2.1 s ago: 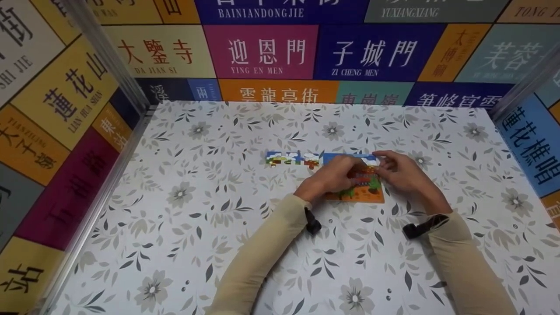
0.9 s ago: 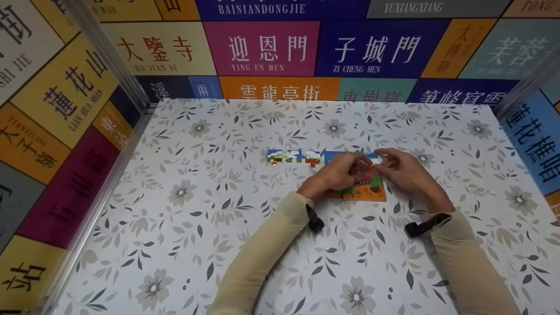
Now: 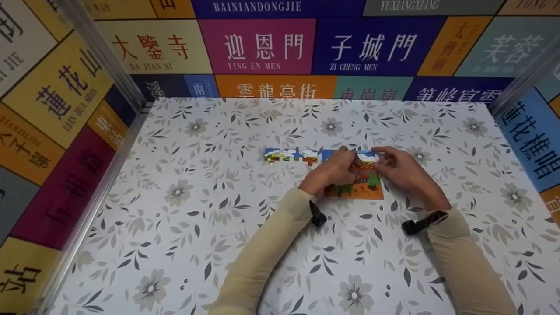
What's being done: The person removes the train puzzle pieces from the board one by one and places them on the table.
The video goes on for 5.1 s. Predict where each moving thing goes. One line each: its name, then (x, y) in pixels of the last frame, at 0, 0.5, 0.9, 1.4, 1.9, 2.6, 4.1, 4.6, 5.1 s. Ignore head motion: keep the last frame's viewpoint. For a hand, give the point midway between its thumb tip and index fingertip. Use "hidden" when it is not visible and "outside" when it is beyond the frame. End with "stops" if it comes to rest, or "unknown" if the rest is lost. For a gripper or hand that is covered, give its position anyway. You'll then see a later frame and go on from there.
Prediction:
red and green train tail puzzle piece: (369, 172) (369, 172) (369, 172) (370, 173) (369, 172) (369, 171) (346, 158) (324, 159) (308, 164)
left hand: (363, 167) (364, 167) (372, 169) (372, 169) (371, 169) (368, 167) (351, 153) (329, 156) (313, 160)

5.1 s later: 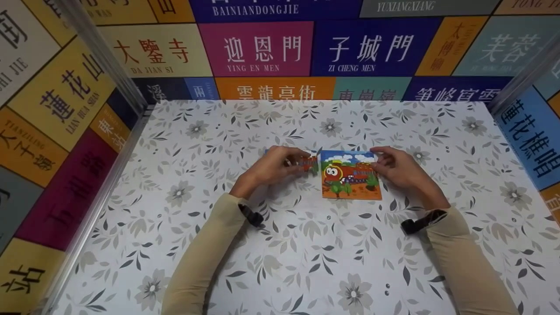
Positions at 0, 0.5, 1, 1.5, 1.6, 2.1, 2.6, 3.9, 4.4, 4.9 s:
left hand: (312, 160) (312, 165) (309, 164) (310, 165) (310, 166) (316, 164) (336, 173) (354, 170) stops

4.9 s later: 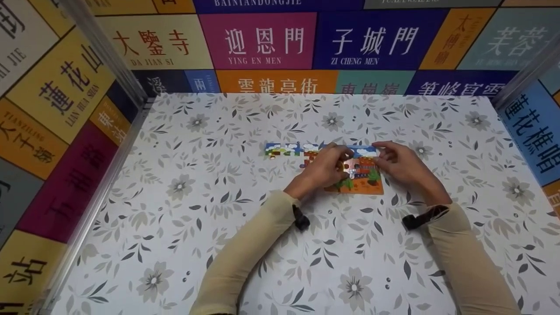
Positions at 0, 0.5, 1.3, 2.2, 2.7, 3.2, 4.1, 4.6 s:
red train body puzzle piece: (351, 166) (351, 167) (347, 164) (329, 157) (308, 162) (295, 164) stops
left hand: (356, 162) (356, 159) (352, 151) (333, 150) (311, 148) (296, 154) (297, 164) (299, 162)

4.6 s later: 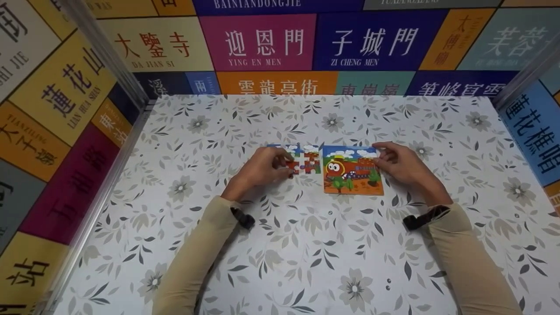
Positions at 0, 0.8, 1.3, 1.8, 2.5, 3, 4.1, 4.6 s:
train face puzzle piece: (333, 169) (333, 169) (335, 168) (335, 167) (336, 167) (336, 166) (336, 164) (329, 155)
left hand: (299, 163) (341, 167) (344, 169) (345, 169) (345, 165) (345, 165) (343, 160) (337, 154)

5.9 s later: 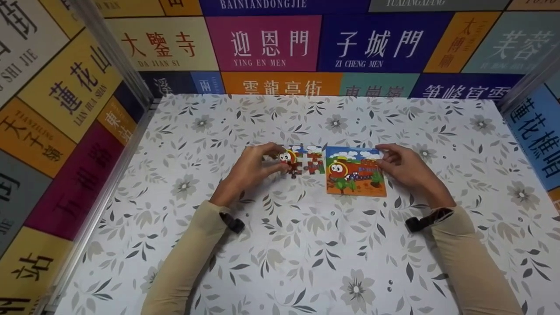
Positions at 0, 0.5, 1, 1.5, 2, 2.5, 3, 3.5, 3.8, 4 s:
train face puzzle piece: (287, 158) (278, 162) (273, 165) stops
left hand: (292, 155) (285, 159) (279, 166) (279, 167) (281, 167) (290, 167) (308, 176) (327, 189) (343, 190) (350, 189)

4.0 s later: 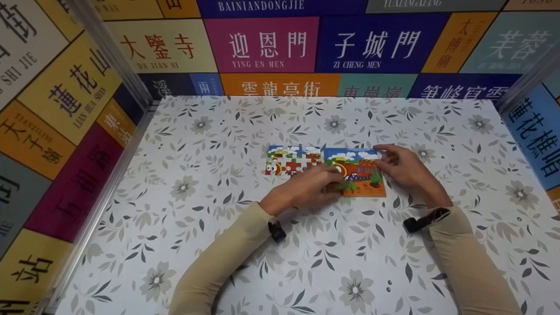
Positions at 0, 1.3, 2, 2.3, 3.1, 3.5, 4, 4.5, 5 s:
orange cactus corner puzzle piece: (374, 186) (374, 186) (374, 186) (375, 186) (375, 185) (375, 184) (370, 178) (350, 166) (329, 171)
left hand: (348, 189) (371, 182) (371, 180) (371, 180) (372, 178) (374, 180) (369, 168) (351, 162) (329, 168)

